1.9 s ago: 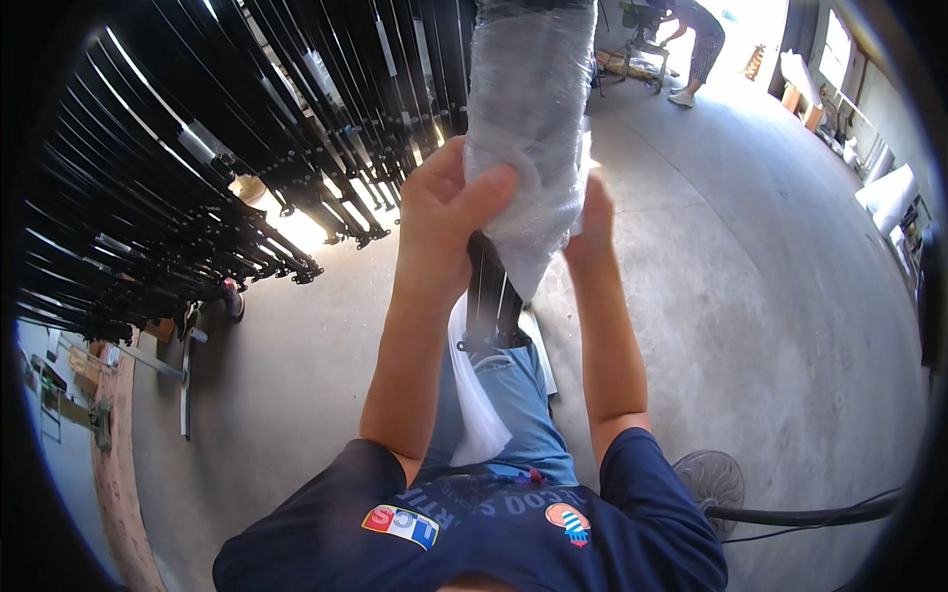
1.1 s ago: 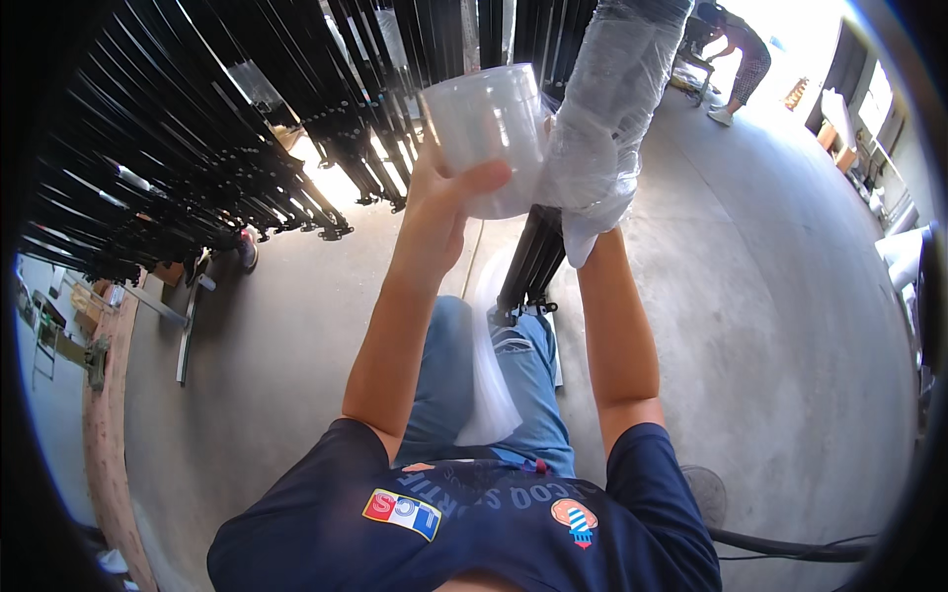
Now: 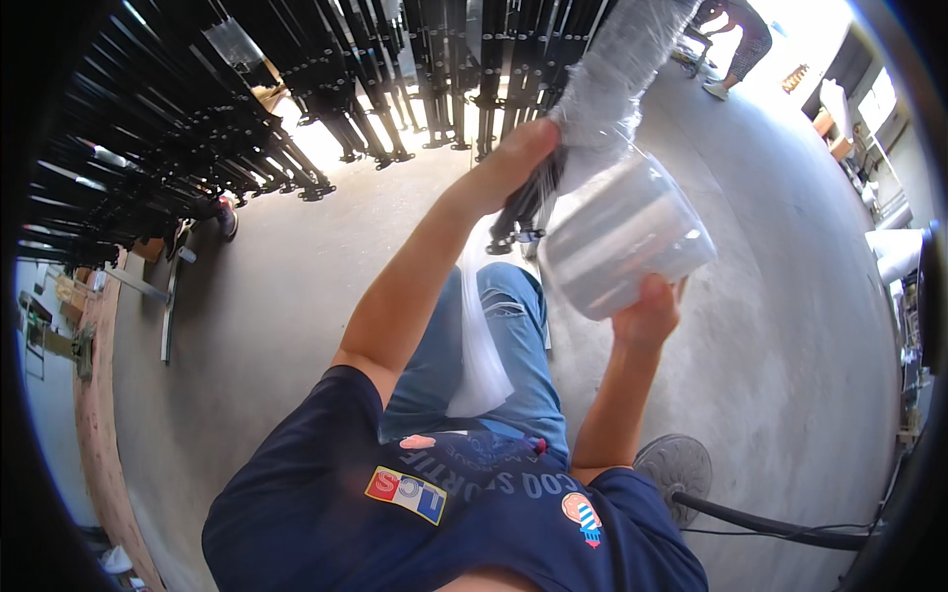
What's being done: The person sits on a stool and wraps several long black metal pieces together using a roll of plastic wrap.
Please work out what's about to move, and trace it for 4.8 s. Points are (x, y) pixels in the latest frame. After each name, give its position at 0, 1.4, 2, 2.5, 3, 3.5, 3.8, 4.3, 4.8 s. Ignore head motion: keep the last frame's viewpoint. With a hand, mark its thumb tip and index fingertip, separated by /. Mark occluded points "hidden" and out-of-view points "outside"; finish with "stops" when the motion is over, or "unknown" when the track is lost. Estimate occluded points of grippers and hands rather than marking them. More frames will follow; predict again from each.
roll of clear plastic wrap: (627, 237) (439, 124) (595, 285) (644, 310) (668, 219) (482, 130) (463, 137) (446, 147) (468, 207)
bundle of long black metal pieces with white wrapping: (619, 77) (593, 70) (571, 65) (697, 102) (683, 125) (652, 78) (620, 66) (620, 66) (614, 49)
left hand: (546, 116)/(573, 128) (483, 161)/(403, 119) (588, 342)/(547, 231) (585, 250)/(591, 158) (608, 193)/(630, 183) (574, 217)/(569, 167) (445, 169)/(384, 134) (409, 176)/(446, 137) (416, 288)/(460, 182)
right hand: (648, 272)/(660, 199) (508, 163)/(526, 120) (528, 178)/(539, 149) (675, 365)/(656, 276) (695, 198)/(671, 180) (499, 116)/(499, 106) (479, 117)/(498, 79) (496, 106)/(475, 79) (529, 163)/(524, 136)

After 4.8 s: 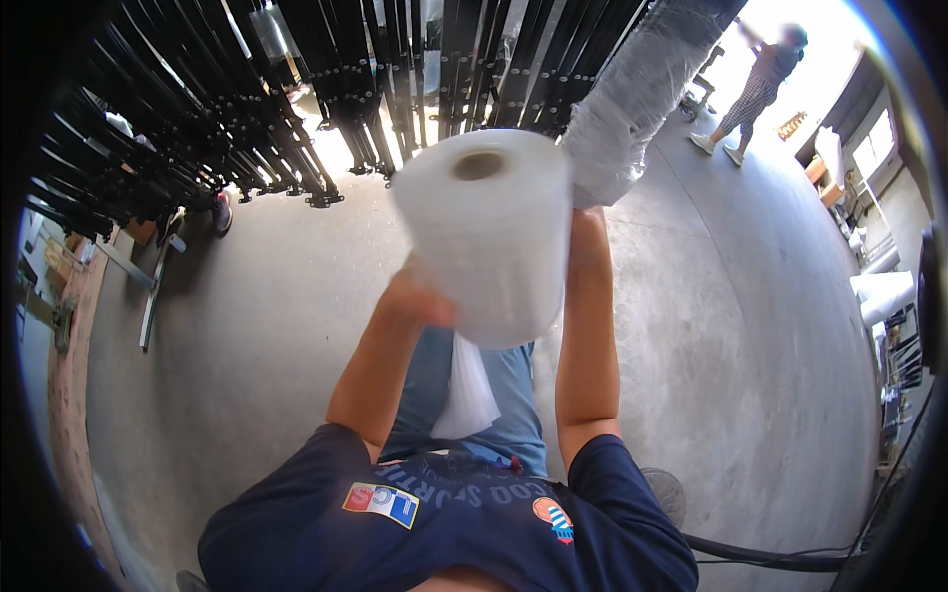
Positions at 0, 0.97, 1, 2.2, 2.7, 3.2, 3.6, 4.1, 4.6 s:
roll of clear plastic wrap: (486, 234) (604, 321) (601, 315) (666, 294) (688, 303) (666, 300) (647, 298) (706, 321) (657, 288)
bundle of long black metal pieces with white wrapping: (634, 101) (671, 131) (671, 131) (708, 177) (714, 181) (710, 177) (698, 159) (630, 128) (628, 134)
left hand: (433, 305)/(478, 209) (581, 399)/(571, 276) (588, 393)/(566, 274) (665, 302)/(659, 199) (670, 254)/(675, 215) (646, 256)/(673, 209) (675, 227)/(660, 199) (601, 177)/(607, 174) (595, 216)/(601, 205)
right hand: (540, 198)/(537, 171) (599, 301)/(628, 260) (602, 320)/(633, 278) (657, 292)/(714, 259) (670, 290)/(744, 284) (658, 283)/(721, 273) (679, 306)/(682, 271) (745, 355)/(727, 283) (698, 311)/(678, 259)

